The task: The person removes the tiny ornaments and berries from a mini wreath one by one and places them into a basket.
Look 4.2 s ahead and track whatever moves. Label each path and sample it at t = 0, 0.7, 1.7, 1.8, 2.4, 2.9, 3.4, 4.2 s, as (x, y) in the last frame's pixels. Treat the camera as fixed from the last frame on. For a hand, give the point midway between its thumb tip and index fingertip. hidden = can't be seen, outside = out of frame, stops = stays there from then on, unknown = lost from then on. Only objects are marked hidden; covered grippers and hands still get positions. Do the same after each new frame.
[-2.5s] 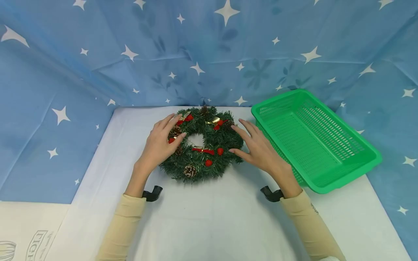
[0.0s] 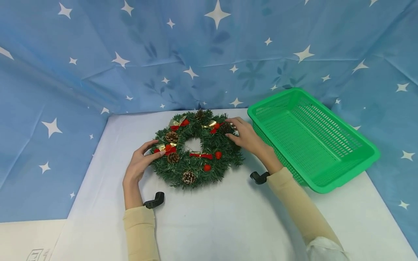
small brown pine cone: (227, 128) (227, 128) (227, 128) (229, 126) (233, 121) (237, 117) (246, 114) (264, 112)
right hand: (229, 127) (227, 128) (230, 126) (231, 124) (235, 120) (240, 116) (249, 112) (267, 111)

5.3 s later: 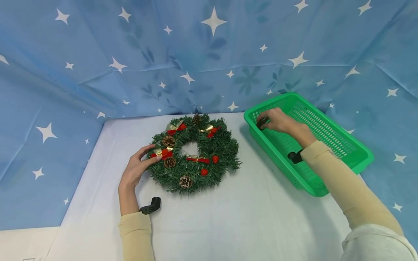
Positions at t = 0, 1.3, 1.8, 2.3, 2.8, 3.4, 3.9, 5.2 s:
right hand: (263, 125) (260, 124) (262, 119) (255, 113) (238, 111) (220, 112) (210, 112) (196, 117)

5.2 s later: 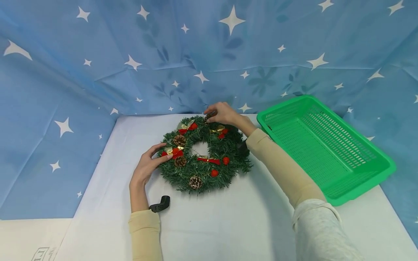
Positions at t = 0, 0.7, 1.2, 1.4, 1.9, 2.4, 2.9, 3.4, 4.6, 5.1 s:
small brown pine cone: (210, 116) (210, 117) (211, 118) (214, 118) (222, 117) (231, 115) (245, 114) (262, 113) (284, 121) (283, 124)
right hand: (208, 117) (211, 117) (213, 115) (216, 115) (224, 114) (233, 113) (247, 111) (264, 109) (286, 118) (285, 121)

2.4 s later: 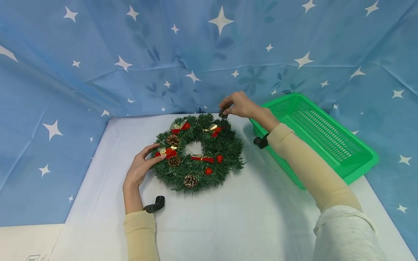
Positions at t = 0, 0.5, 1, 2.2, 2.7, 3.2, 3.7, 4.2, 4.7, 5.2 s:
small brown pine cone: (223, 114) (237, 112) (252, 111) (274, 119) (273, 121) (271, 123) (269, 125) (269, 126) stops
right hand: (225, 111) (238, 109) (255, 107) (276, 115) (275, 118) (273, 120) (270, 121) (270, 123) (268, 123) (270, 119)

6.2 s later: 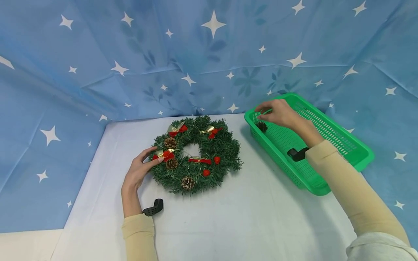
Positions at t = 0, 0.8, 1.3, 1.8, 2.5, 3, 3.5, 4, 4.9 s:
right hand: (261, 115) (246, 121) (237, 130) (232, 142) (222, 154) (215, 165) (204, 174) (196, 180) (190, 186)

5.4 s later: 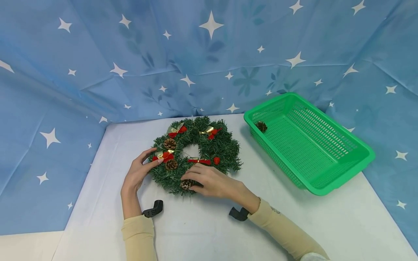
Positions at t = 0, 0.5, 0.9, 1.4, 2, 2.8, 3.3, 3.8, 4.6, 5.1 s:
white-tipped pine cone: (187, 184) (186, 180) (190, 175) (198, 171) (209, 165) (220, 159) (227, 153) (234, 146) (245, 137) (251, 131)
right hand: (188, 186) (188, 181) (192, 176) (201, 172) (210, 167) (222, 161) (229, 156) (236, 149) (249, 139) (255, 133)

